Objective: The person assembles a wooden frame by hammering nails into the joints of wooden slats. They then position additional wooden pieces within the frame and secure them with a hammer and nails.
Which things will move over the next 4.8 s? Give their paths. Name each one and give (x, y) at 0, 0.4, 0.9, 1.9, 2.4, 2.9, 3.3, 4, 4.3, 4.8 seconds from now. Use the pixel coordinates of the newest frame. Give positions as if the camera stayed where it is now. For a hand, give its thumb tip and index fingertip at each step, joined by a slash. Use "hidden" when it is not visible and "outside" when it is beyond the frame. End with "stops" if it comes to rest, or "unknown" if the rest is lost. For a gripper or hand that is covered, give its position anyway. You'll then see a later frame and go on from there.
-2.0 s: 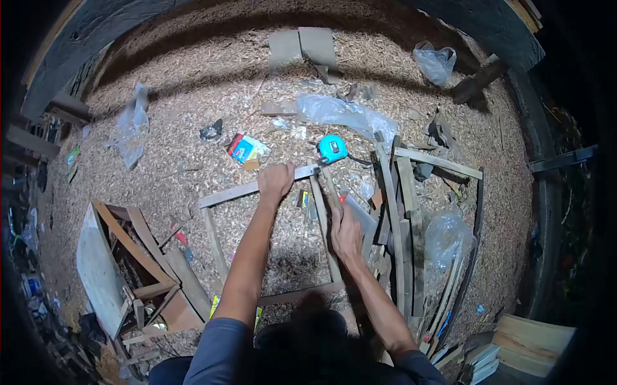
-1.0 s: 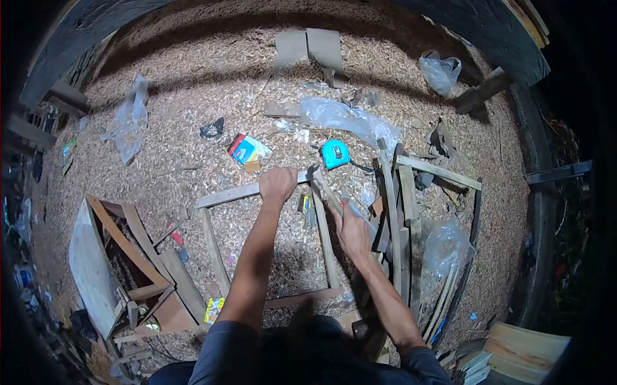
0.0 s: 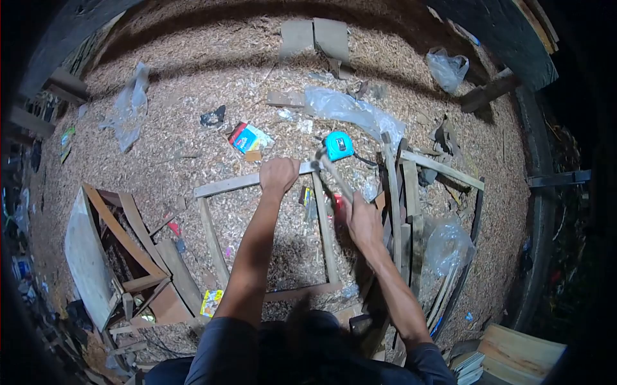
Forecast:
claw hammer with wooden handle: (336, 179) (341, 172) (331, 183) (343, 171) (330, 185) (360, 171) (333, 185) (330, 181) (336, 184) (359, 167)

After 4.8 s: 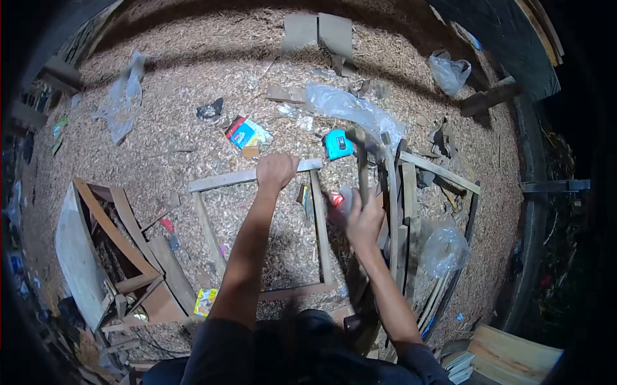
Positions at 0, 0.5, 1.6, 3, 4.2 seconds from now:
claw hammer with wooden handle: (362, 168) (339, 177) (352, 166) (368, 174) (358, 187)
wooden slat frame: (253, 174) (253, 174) (253, 175) (254, 175) (246, 193)
left hand: (294, 159)/(283, 168) (294, 158)/(285, 167) (296, 155)/(284, 167) (295, 155)/(284, 167) (297, 162)/(275, 181)
right hand: (349, 191)/(353, 194) (349, 199)/(356, 204) (351, 190)/(360, 196) (346, 193)/(350, 196) (342, 183)/(341, 187)

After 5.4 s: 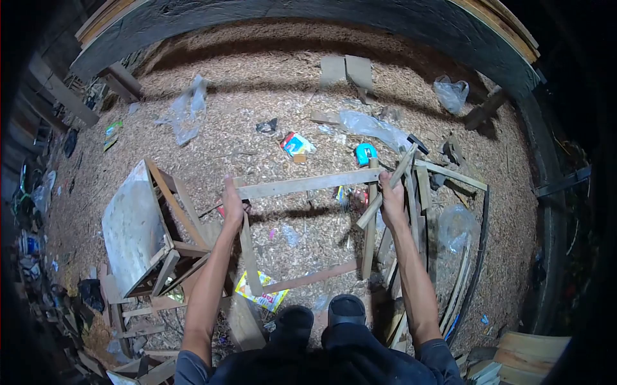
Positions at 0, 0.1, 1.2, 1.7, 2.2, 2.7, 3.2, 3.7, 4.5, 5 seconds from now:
claw hammer with wooden handle: (392, 181) (392, 183) (333, 175) (278, 188) (286, 204) (284, 206) (330, 212) (377, 208) (372, 198) (371, 197)
wooden slat frame: (308, 183) (306, 182) (318, 190) (321, 190) (324, 189) (322, 189) (322, 188) (314, 180) (308, 177) (307, 183)
left hand: (224, 175)/(247, 187) (221, 174)/(242, 186) (275, 216)/(264, 212) (274, 215)/(266, 212) (275, 217)/(268, 215) (275, 216)/(266, 209) (272, 197)/(270, 185) (263, 188)/(259, 174) (258, 187)/(250, 176) (262, 197)/(254, 184)
right hand: (384, 171)/(384, 181) (384, 173)/(382, 183) (331, 198)/(334, 196) (289, 204)/(298, 203) (297, 213)/(306, 211) (298, 216)/(306, 214) (336, 227)/(345, 226) (364, 228)/(380, 224) (362, 222)/(376, 215) (366, 222)/(379, 216)

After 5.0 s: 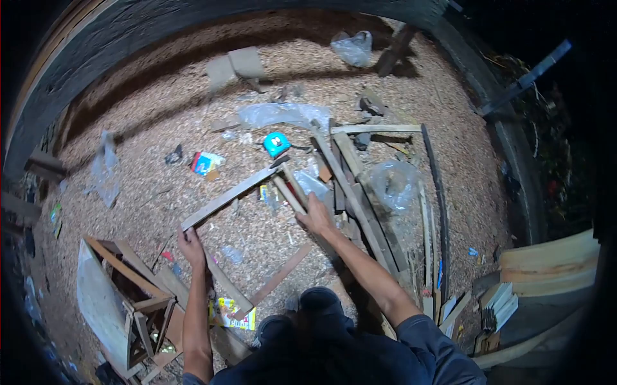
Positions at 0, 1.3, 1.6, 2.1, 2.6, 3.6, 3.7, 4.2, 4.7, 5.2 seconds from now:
small clear plastic bag of nails: (309, 185) (309, 185) (316, 177) (268, 205) (281, 243) (277, 253) stops
left hand: (191, 228)/(180, 219) (242, 240)/(235, 228) (251, 226)/(246, 215) (267, 210)/(268, 210) (268, 242)/(256, 230) (162, 239)/(162, 240) (176, 248)/(174, 251) (205, 257)/(195, 253) (175, 241)/(177, 240) (180, 234)/(180, 232)
right hand: (298, 213)/(310, 201) (319, 203)/(328, 186) (327, 184)/(330, 185) (285, 223)/(286, 219) (320, 184)/(319, 187) (192, 227)/(184, 210) (199, 226)/(186, 209) (206, 222)/(191, 219) (203, 222)/(188, 214) (294, 189)/(296, 178)

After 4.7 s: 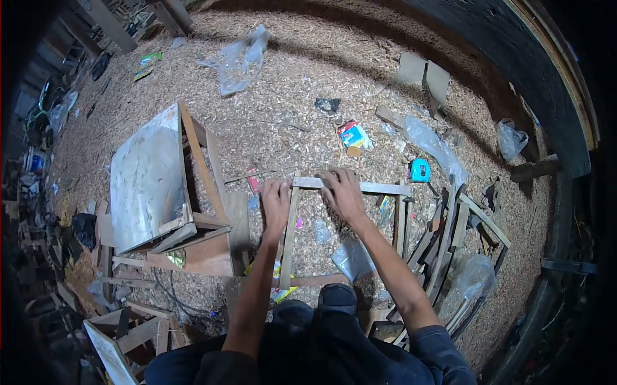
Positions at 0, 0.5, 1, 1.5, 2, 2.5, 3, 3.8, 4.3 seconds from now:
claw hammer with wooden handle: (408, 223) (408, 223) (407, 227) (386, 199) (306, 183) (309, 185) (307, 190) (311, 159) (312, 190)
left hand: (283, 183)/(283, 182) (291, 180)/(291, 176) (291, 183)/(292, 180) (293, 182)/(291, 180) (289, 189)/(288, 184) (299, 196)/(290, 192) stops
right hand: (326, 189)/(320, 172) (412, 222)/(420, 214) (408, 229)/(411, 227) (382, 207)/(385, 203) (310, 198)/(318, 193) (318, 201)/(325, 196) (316, 192)/(325, 193) (311, 182)/(322, 188) (318, 199)/(328, 199)

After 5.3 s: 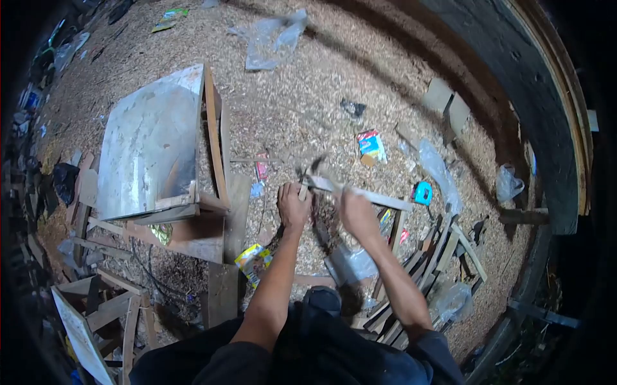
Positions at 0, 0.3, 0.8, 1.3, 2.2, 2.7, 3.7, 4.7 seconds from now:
claw hammer with wooden handle: (331, 183) (328, 190) (322, 188) (335, 179) (327, 193) (349, 174) (319, 196) (326, 196)
right hand: (338, 190)/(345, 194) (332, 202)/(342, 200) (328, 201)/(333, 206) (338, 196)/(350, 200) (336, 202)/(342, 203) (338, 185)/(342, 191) (327, 207)/(335, 206) (330, 205)/(338, 206)

